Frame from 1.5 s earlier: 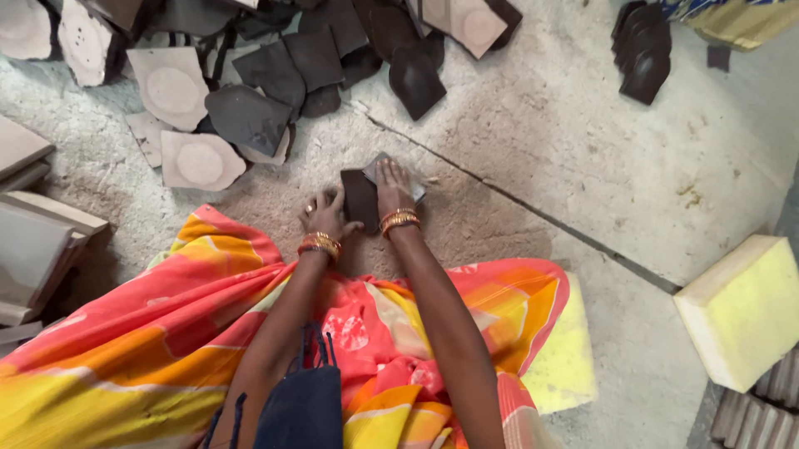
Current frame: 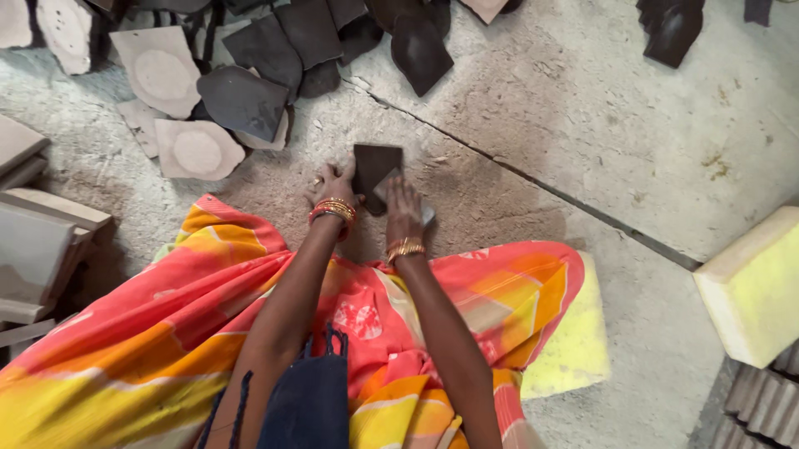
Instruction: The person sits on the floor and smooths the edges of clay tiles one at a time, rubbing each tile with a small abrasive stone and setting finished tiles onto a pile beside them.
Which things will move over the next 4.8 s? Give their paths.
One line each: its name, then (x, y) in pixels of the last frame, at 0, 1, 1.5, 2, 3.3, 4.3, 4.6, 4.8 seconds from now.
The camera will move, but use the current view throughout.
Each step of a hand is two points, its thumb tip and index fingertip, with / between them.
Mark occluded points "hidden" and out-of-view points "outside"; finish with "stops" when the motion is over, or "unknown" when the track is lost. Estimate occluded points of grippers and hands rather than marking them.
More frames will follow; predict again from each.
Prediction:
small grey abrasive pad: (402, 200) (393, 231) (414, 200) (405, 166) (407, 190) (397, 174) (404, 197) (402, 179)
left hand: (361, 201)/(351, 153) (359, 207)/(351, 161) (363, 204)/(349, 156) (361, 204)/(352, 157) (357, 191)/(358, 147) (361, 198)/(356, 134) stops
right hand: (396, 201)/(388, 168) (391, 222)/(392, 192) (407, 208)/(406, 173) (404, 173)/(388, 134) (401, 193)/(386, 160) (393, 169)/(376, 134) (390, 201)/(385, 165) (394, 171)/(383, 140)

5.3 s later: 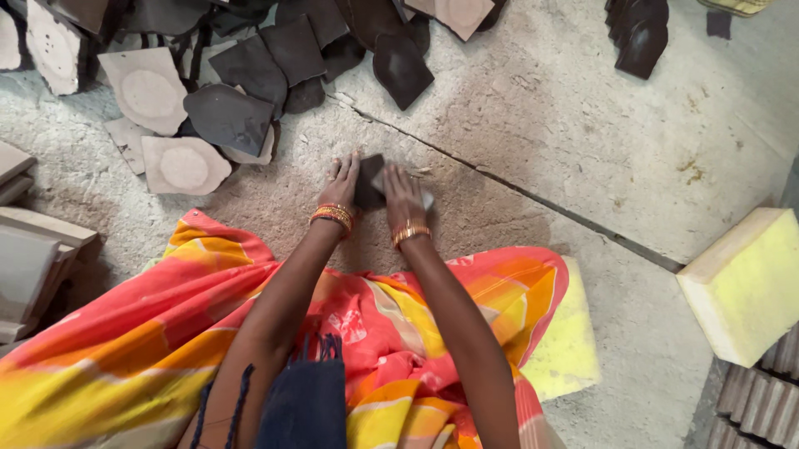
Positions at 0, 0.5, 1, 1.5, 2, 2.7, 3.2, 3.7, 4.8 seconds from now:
small grey abrasive pad: (402, 190) (402, 202) (383, 203) (393, 208) (391, 204) (391, 213) (401, 184) (391, 222) (370, 202)
left hand: (361, 210)/(356, 148) (361, 213)/(356, 146) (357, 213)/(337, 145) (357, 210)/(343, 146) (359, 211)/(344, 148) (357, 213)/(346, 157) (351, 164)/(365, 129) (342, 224)/(337, 161) (353, 222)/(319, 156)
right hand: (399, 192)/(384, 160) (392, 204)/(388, 173) (369, 200)/(363, 169) (381, 204)/(377, 171) (373, 208)/(378, 170) (385, 213)/(378, 181) (387, 174)/(382, 148) (387, 226)/(381, 194) (362, 210)/(344, 173)

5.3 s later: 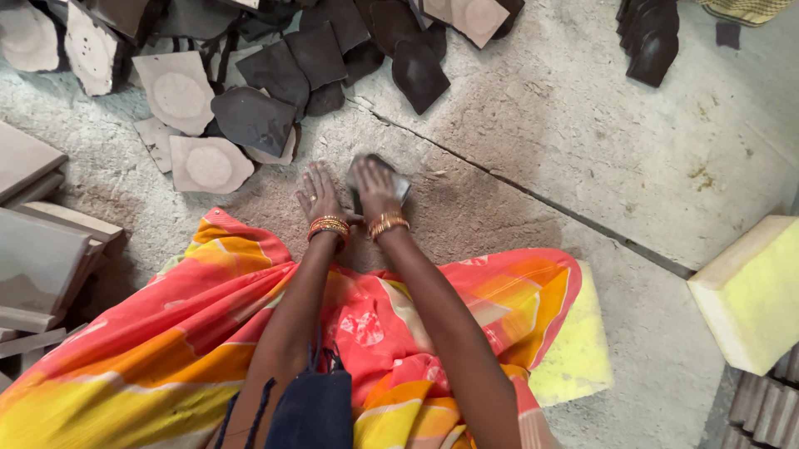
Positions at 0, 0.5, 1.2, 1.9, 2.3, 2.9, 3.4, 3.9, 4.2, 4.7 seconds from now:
dark arch-shaped clay tile: (368, 187) (369, 187) (383, 179) (376, 184) (376, 184) (379, 161) (373, 178) stops
small grey abrasive pad: (380, 185) (395, 174) (464, 213) (467, 194) (461, 192) (453, 189) (444, 201) (436, 207) (403, 211) (405, 210)
left hand: (366, 220)/(316, 159) (367, 222)/(318, 158) (403, 184)/(372, 143) (404, 257)/(417, 227) (361, 161)/(349, 126) (375, 182)/(370, 138) (351, 175)/(338, 161) (391, 208)/(391, 179) (380, 219)/(344, 158) (376, 210)/(350, 153)
right hand: (369, 195)/(351, 153) (392, 176)/(374, 139) (462, 233)/(469, 208) (470, 202)/(471, 176) (459, 206)/(466, 180) (452, 187)/(458, 170) (435, 192)/(443, 162) (433, 218)/(432, 182) (397, 216)/(394, 186) (395, 211)/(395, 182)

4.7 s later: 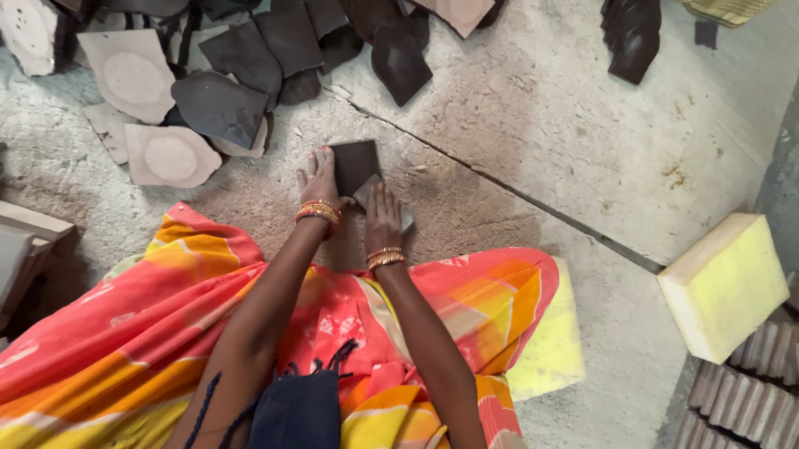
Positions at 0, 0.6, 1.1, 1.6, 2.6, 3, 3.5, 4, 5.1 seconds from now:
small grey abrasive pad: (383, 205) (382, 201) (384, 201) (384, 200) (396, 181) (380, 195) (376, 177) (377, 164) (354, 155)
left hand: (353, 204)/(325, 144) (349, 207)/(330, 147) (352, 209)/(331, 145) (350, 210)/(330, 146) (349, 200)/(329, 141) (353, 197)/(331, 141) (350, 208)/(328, 137) (343, 168)/(325, 131) (309, 241)/(303, 227)
right hand: (373, 206)/(372, 176) (377, 207)/(370, 176) (380, 203)/(371, 172) (371, 206)/(373, 172) (399, 185)/(390, 154) (369, 202)/(362, 171) (383, 185)/(366, 153) (372, 167)/(368, 135) (345, 164)/(331, 124)

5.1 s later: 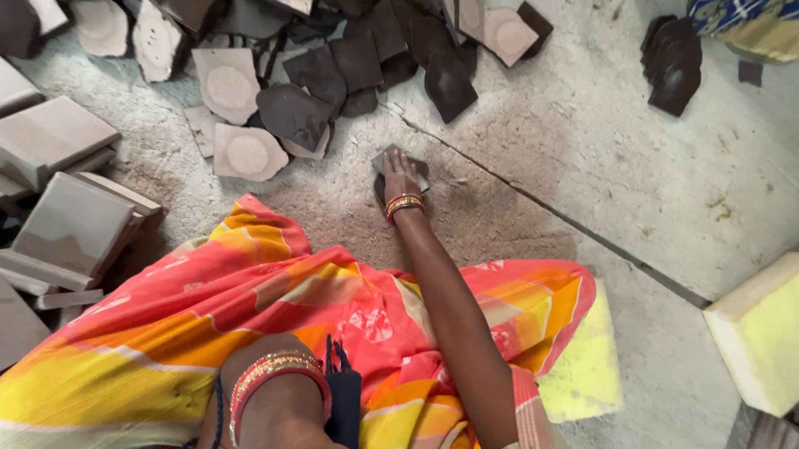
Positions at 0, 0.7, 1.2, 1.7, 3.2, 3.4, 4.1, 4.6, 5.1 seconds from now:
small grey abrasive pad: (399, 171) (407, 181) (393, 189) (389, 189) (388, 184) (389, 183) (390, 185) (401, 207) (402, 187)
left hand: (373, 216)/(368, 204) (389, 171)/(379, 154) (370, 170)/(362, 165) (405, 198)/(397, 174) (408, 198)/(398, 166) (413, 203)/(396, 171) (411, 204)/(400, 171) (376, 206)/(359, 195) (389, 211)/(362, 201)
right hand: (390, 179)/(381, 141) (375, 185)/(370, 152) (376, 193)/(368, 164) (370, 189)/(370, 159) (363, 193)/(367, 162) (366, 184)/(367, 153) (367, 188)/(369, 154) (392, 206)/(381, 177) (392, 204)/(386, 162)

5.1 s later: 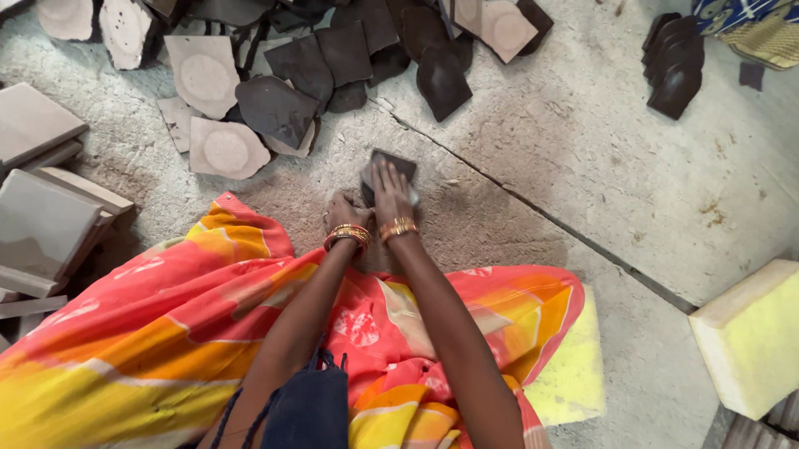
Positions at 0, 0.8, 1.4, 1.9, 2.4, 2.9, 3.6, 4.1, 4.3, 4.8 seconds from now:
small grey abrasive pad: (390, 185) (399, 189) (402, 214) (398, 231) (414, 205) (422, 181) (407, 227) (402, 232) (403, 217) (386, 222)
left hand: (376, 209)/(348, 198) (376, 212)/(355, 192) (367, 194)/(358, 182) (365, 200)/(358, 189) (366, 199)/(359, 187) (367, 195)/(361, 184) (368, 192)/(362, 187) (369, 193)/(363, 188) (369, 194)/(363, 189) (340, 171)/(338, 182)
right hand: (379, 202)/(374, 159) (390, 194)/(389, 156) (401, 215)/(388, 184) (391, 231)/(383, 198) (419, 213)/(405, 173) (416, 174)/(410, 141) (411, 231)/(405, 194) (401, 229)/(402, 196) (397, 218)/(396, 184) (379, 218)/(367, 185)

